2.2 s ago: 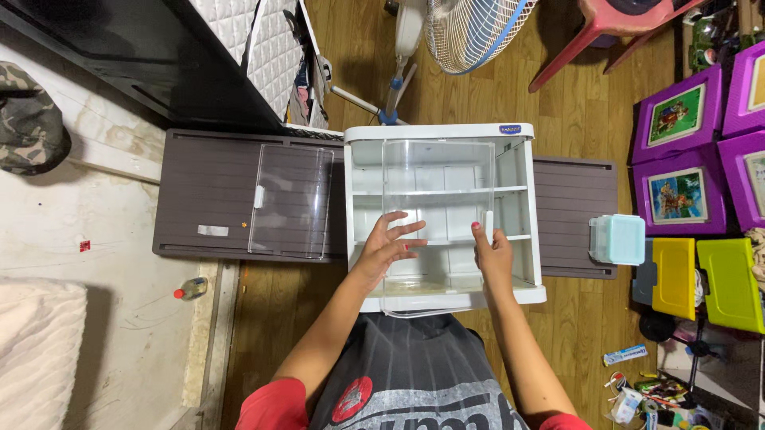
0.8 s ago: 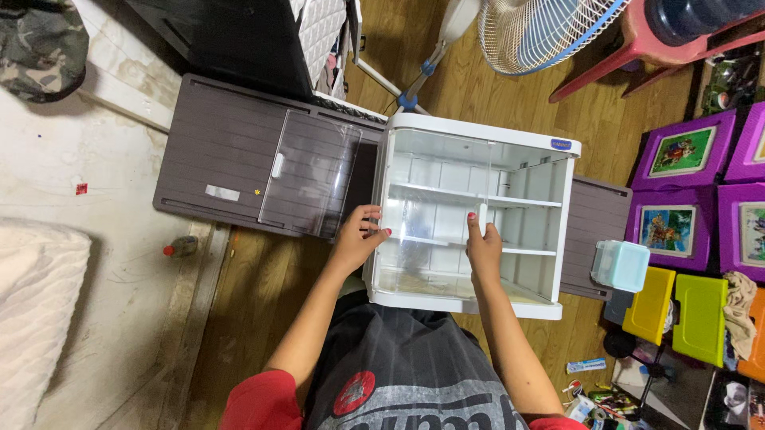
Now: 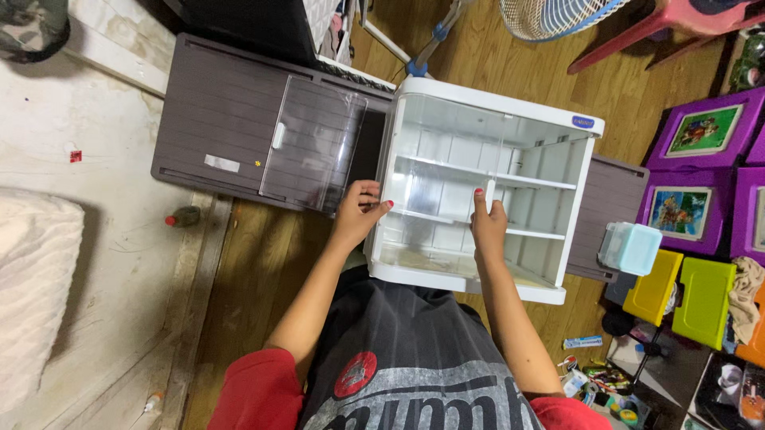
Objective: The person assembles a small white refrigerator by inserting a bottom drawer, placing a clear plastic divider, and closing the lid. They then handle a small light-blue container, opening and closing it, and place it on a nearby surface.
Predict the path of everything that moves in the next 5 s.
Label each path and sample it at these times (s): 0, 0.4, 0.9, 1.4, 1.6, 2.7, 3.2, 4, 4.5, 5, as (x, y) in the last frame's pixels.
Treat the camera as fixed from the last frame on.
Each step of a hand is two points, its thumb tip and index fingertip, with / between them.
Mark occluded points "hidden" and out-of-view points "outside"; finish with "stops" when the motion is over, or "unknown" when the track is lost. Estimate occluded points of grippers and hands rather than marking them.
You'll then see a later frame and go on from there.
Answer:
left hand: (390, 205)/(377, 187) (378, 238)/(377, 238) (374, 250)/(364, 260) (373, 268)/(366, 266) (378, 283)/(364, 269) (376, 276)/(366, 267) (376, 276)/(366, 267) (376, 273)/(372, 264) (371, 273)/(374, 265) (372, 271)/(368, 269)
right hand: (480, 192)/(478, 207) (478, 201)/(482, 211) (473, 212)/(468, 228) (476, 211)/(474, 232) (474, 211)/(474, 232) (476, 216)/(474, 235) (475, 216)/(474, 234) (473, 215)/(474, 236) (475, 218)/(474, 237) (476, 220)/(472, 235)

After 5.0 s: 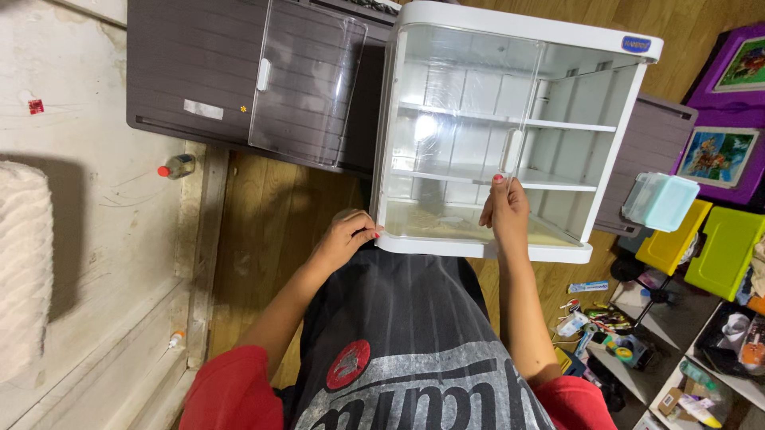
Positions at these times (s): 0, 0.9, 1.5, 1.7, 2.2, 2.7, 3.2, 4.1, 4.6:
left hand: (379, 232)/(375, 229) (383, 232)/(372, 231) (378, 232)/(375, 231) (381, 217)/(371, 205) (402, 219)/(380, 176) (398, 214)/(383, 177) (399, 213)/(385, 178) (399, 208)/(384, 173) (411, 209)/(396, 151)
right hand: (499, 176)/(493, 193) (494, 188)/(497, 215) (500, 188)/(503, 211) (497, 187)/(500, 211) (495, 187)/(497, 209) (495, 186)/(497, 208) (492, 187)/(497, 209) (486, 188)/(491, 212) (490, 187)/(487, 204)

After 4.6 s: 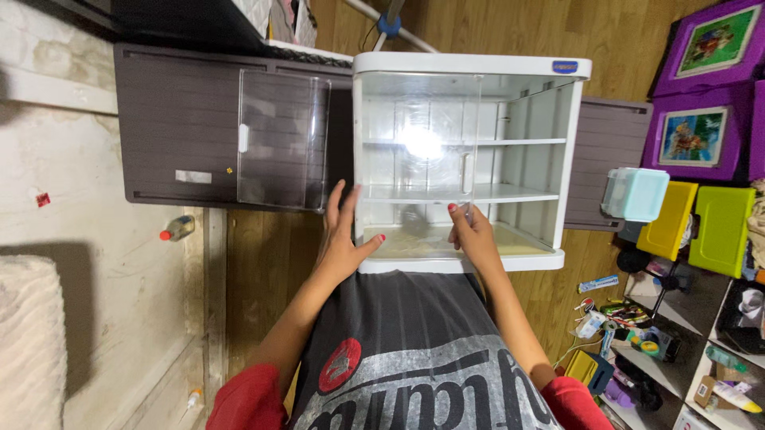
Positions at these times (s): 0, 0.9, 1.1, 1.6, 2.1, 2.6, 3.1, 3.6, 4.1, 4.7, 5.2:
clear plastic door with white handle: (283, 140) (283, 140) (283, 140) (283, 140) (283, 140) (297, 136) (303, 146) (294, 148) (275, 121) (398, 141) (438, 175)
left hand: (381, 240)/(357, 189) (399, 227)/(392, 184) (399, 225)/(392, 181) (393, 211)/(367, 165) (391, 214)/(360, 176) (281, 185)/(271, 170) (226, 156)/(217, 141) (217, 134)/(219, 149) (165, 134)/(187, 134) (359, 159)/(352, 142) (454, 205)/(435, 187)
right hand: (453, 207)/(454, 222) (452, 201)/(456, 214) (452, 199)/(455, 212) (557, 197)/(595, 188) (513, 197)/(542, 179) (327, 178)/(336, 143) (300, 145)/(321, 153) (286, 147)/(300, 155) (285, 140)/(290, 143) (472, 172)/(471, 170) (523, 200)/(537, 187)

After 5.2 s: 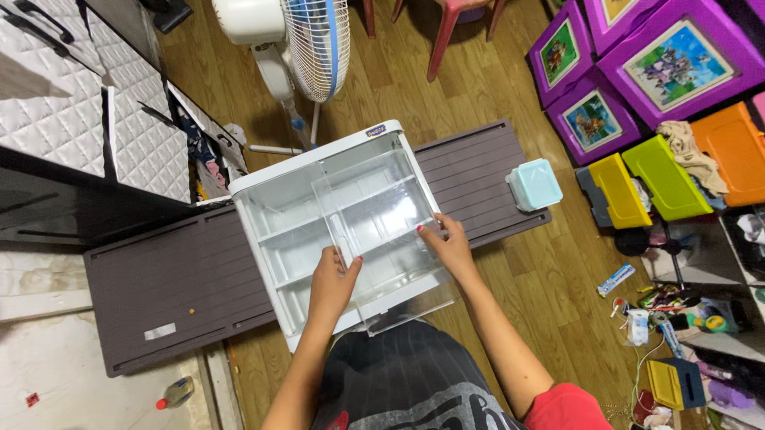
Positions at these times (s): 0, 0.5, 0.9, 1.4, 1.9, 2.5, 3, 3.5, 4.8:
clear plastic door with white handle: (385, 242) (390, 235) (391, 227) (391, 219) (395, 218) (390, 214) (387, 218) (396, 208) (389, 212)
left hand: (359, 261)/(343, 254) (374, 249)/(352, 250) (375, 240)/(356, 245) (377, 234)/(360, 244) (378, 232)/(363, 243) (375, 228)/(364, 236) (377, 228)/(366, 236) (383, 226)/(370, 231) (376, 222)/(359, 217)
right hand: (421, 230)/(433, 215) (426, 222)/(444, 207) (426, 216)/(442, 198) (425, 209)/(440, 191) (427, 206)/(441, 187) (425, 206)/(439, 188) (480, 250)/(468, 250) (475, 278)/(480, 249) (477, 276)/(467, 280)

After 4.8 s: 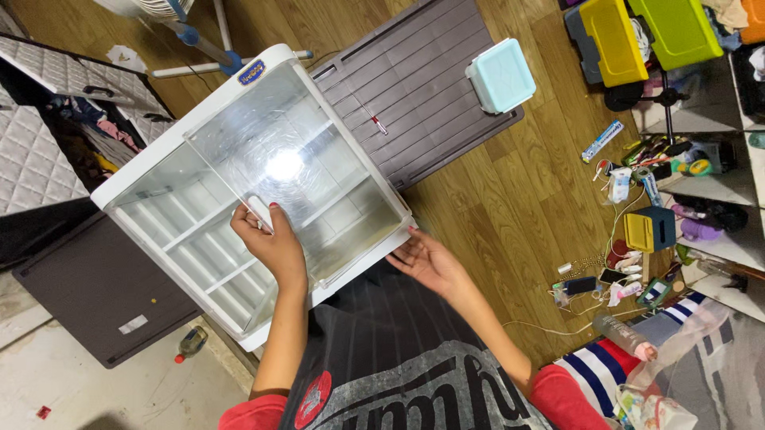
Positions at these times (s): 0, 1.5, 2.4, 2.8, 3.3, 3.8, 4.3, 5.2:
white plastic cabinet with shelves: (258, 193) (258, 193) (258, 193) (258, 193) (258, 193) (258, 193) (261, 209) (257, 213)
clear plastic door with white handle: (300, 173) (296, 169) (298, 163) (300, 164) (295, 163) (292, 171) (289, 186) (275, 192)
left hand: (273, 206)/(252, 202) (271, 199)/(246, 194) (278, 196)/(253, 192) (280, 198)/(255, 194) (279, 197)/(251, 194) (280, 198)/(254, 201) (293, 233)/(249, 212) (183, 132)/(180, 126)
right hand: (414, 231)/(405, 234) (403, 231)/(394, 232) (407, 234)/(400, 236) (435, 191)/(406, 189) (436, 195)/(400, 193) (376, 196)/(390, 167) (316, 197)/(332, 136) (305, 200)/(320, 138)

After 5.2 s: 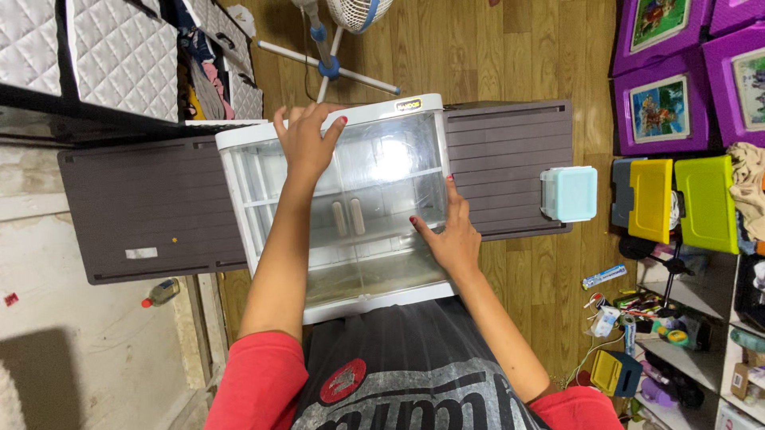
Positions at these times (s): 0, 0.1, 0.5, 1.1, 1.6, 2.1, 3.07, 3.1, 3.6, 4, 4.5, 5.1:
left hand: (344, 119)/(341, 112) (345, 120)/(340, 113) (346, 121)/(340, 114) (347, 127)/(340, 113) (345, 173)/(334, 149) (348, 220)/(342, 203) (349, 219)/(329, 174) (349, 219)/(329, 174) (330, 225)/(316, 174) (349, 218)/(334, 173) (348, 219)/(334, 175) (369, 244)/(339, 188)
right hand: (411, 220)/(452, 176) (412, 220)/(452, 177) (413, 221)/(454, 178) (412, 105)/(427, 87) (412, 108)/(431, 87) (412, 105)/(430, 85) (350, 169)/(349, 130) (350, 170)/(348, 130) (352, 167)/(350, 127) (352, 167)/(352, 127) (350, 175)/(352, 134) (365, 251)/(359, 199)

